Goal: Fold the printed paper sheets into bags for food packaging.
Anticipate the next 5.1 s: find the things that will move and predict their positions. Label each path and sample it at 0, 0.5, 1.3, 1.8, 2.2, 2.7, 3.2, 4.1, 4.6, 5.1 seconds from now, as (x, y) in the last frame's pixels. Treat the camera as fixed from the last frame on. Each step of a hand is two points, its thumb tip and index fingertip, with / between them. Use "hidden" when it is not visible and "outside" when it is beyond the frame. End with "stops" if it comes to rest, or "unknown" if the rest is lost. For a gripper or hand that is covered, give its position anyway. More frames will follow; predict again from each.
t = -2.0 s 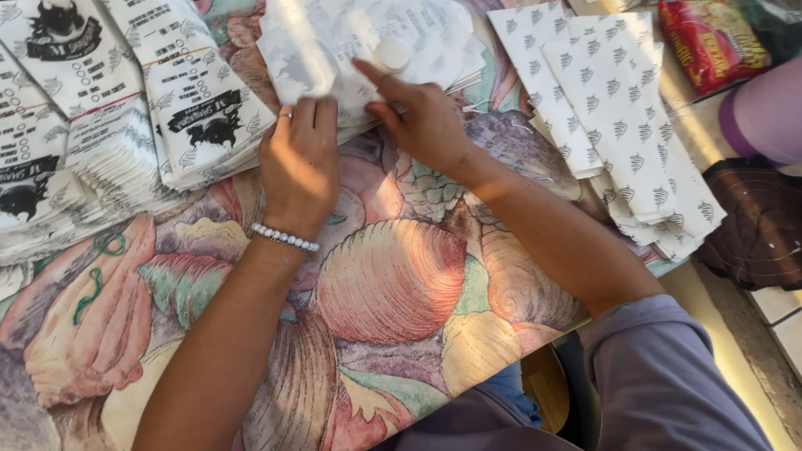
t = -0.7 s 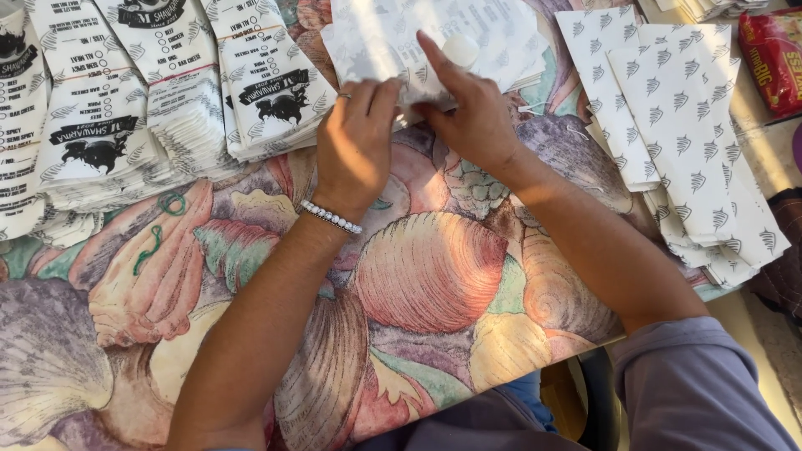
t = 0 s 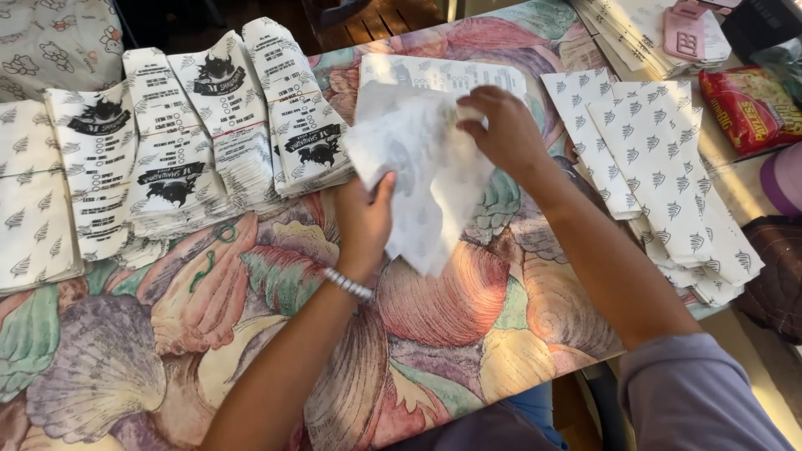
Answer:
printed white paper sheet: (414, 175) (350, 184) (362, 190) (373, 189) (376, 191) (377, 205) (376, 185) (377, 177) (376, 187) (377, 193)
small white-capped jar: (469, 119) (475, 84) stops
left hand: (398, 178)/(398, 194) (298, 204)/(292, 191) (299, 212)/(299, 197) (298, 215)/(287, 204) (291, 212)/(294, 216) (276, 213)/(277, 208) (300, 228)/(286, 206) (317, 226)/(308, 211) (291, 217)/(287, 211) (299, 219)/(289, 203)
right hand: (461, 122)/(454, 101) (425, 179)/(428, 120) (451, 169)/(471, 103) (451, 172)/(460, 110) (453, 172)/(471, 107) (448, 172)/(469, 108) (444, 176)/(451, 130) (448, 179)/(453, 129) (447, 177)/(453, 131) (444, 183)/(443, 141)

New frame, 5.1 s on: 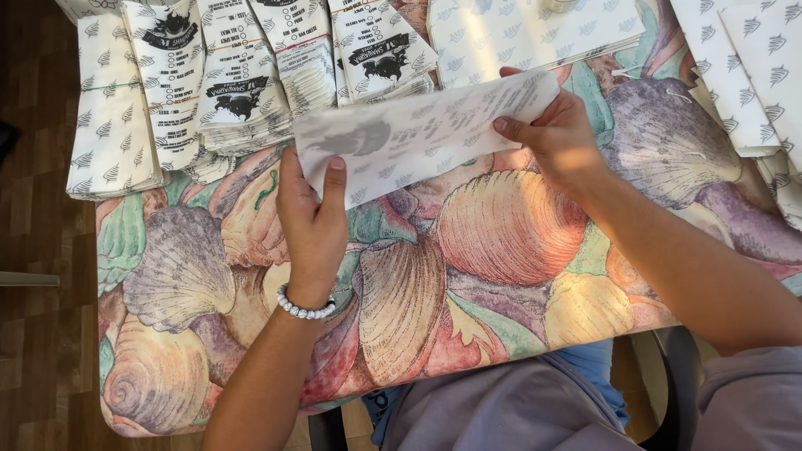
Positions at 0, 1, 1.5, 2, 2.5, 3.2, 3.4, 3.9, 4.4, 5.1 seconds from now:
printed white paper sheet: (420, 135) (414, 128) (413, 137) (419, 125) (420, 143) (435, 123) (432, 144) (422, 152) (419, 157) (464, 271)
left hand: (336, 157)/(326, 141) (334, 157)/(329, 136) (340, 156)/(325, 144) (322, 155)/(319, 150) (324, 164)/(330, 191) (335, 157)/(345, 174) (326, 154)/(338, 162) (340, 171)/(348, 168) (342, 175)/(349, 175) (352, 214)/(344, 184)
right hand: (497, 127)/(500, 79) (493, 123)/(492, 99) (488, 128)/(491, 96) (481, 130)/(490, 103) (495, 119)/(501, 100) (495, 136)/(508, 116) (496, 144)/(507, 115) (457, 116)/(464, 95) (448, 98)/(447, 98) (429, 199)/(433, 192)

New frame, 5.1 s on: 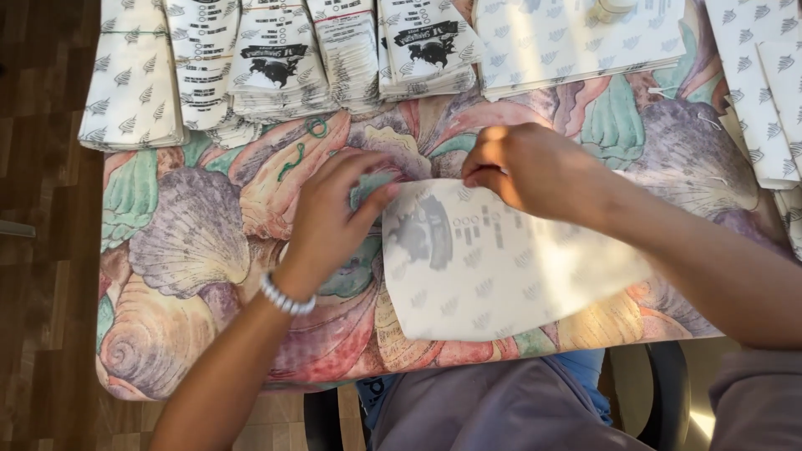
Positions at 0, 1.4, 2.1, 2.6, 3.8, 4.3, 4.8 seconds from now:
printed white paper sheet: (501, 257) (492, 240) (482, 250) (481, 253) (485, 247) (483, 249) (470, 253)
left hand: (395, 185)/(388, 154) (410, 173)/(415, 174) (381, 187)/(389, 180) (418, 214)/(429, 179) (425, 220)/(456, 178) (421, 220)/(453, 180) (429, 218)/(455, 181)
right hand: (473, 180)/(475, 174) (495, 181)/(464, 177) (474, 185)/(439, 182) (506, 178)/(491, 184) (565, 186)/(504, 180) (561, 184)/(560, 190) (523, 193)/(526, 188)

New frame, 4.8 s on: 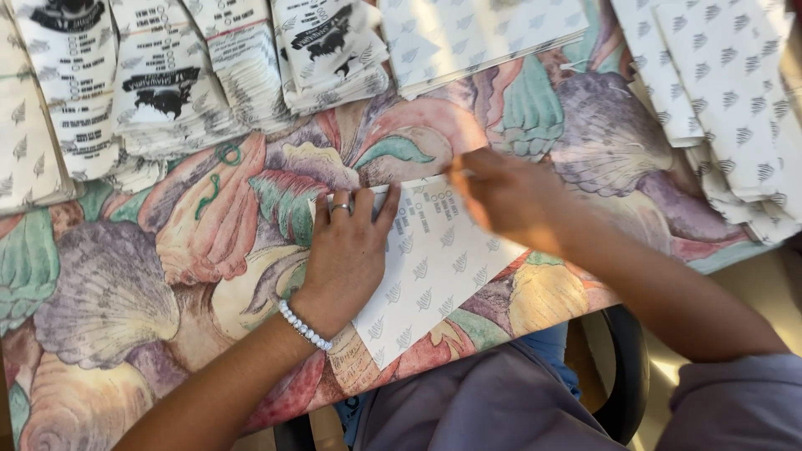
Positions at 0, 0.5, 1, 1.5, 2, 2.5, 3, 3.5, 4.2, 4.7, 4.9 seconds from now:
printed white paper sheet: (420, 257) (436, 258) (435, 253) (436, 247) (438, 240) (453, 111) (499, 218) (463, 211) (497, 200) (498, 201) (489, 185)
left hand: (374, 230)/(394, 187) (394, 224)/(403, 186) (393, 220)/(401, 184) (394, 219)/(395, 190) (445, 192)/(438, 171) (398, 143)/(391, 141) (312, 161)/(342, 148) (357, 200)/(361, 190) (393, 253)/(400, 250) (400, 266)/(407, 253) (399, 269)/(405, 250)
right hand: (460, 190)/(463, 185) (439, 205)/(438, 201) (499, 184)/(498, 192) (512, 184)/(501, 178) (512, 156)/(543, 114) (489, 130)/(524, 37) (508, 162)/(456, 118) (436, 146)/(408, 142) (450, 274)/(440, 259) (463, 265)/(448, 252) (469, 234)/(445, 230)

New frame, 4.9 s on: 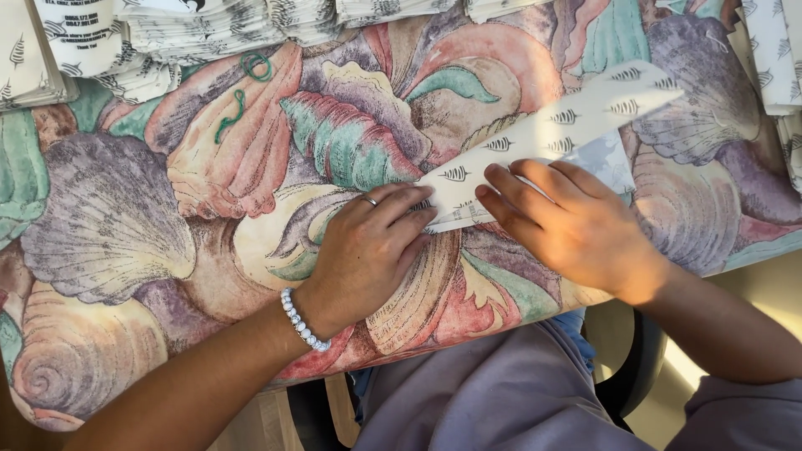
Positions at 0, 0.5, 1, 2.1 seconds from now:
printed white paper sheet: (545, 144) (536, 169) (526, 166) (527, 169)
left hand: (424, 232)/(434, 211) (428, 232)/(427, 232) (414, 243)/(436, 221) (431, 251)/(450, 219)
right hand: (513, 199)/(485, 192) (495, 229)/(477, 219) (512, 214)/(495, 210) (564, 201)/(554, 209)

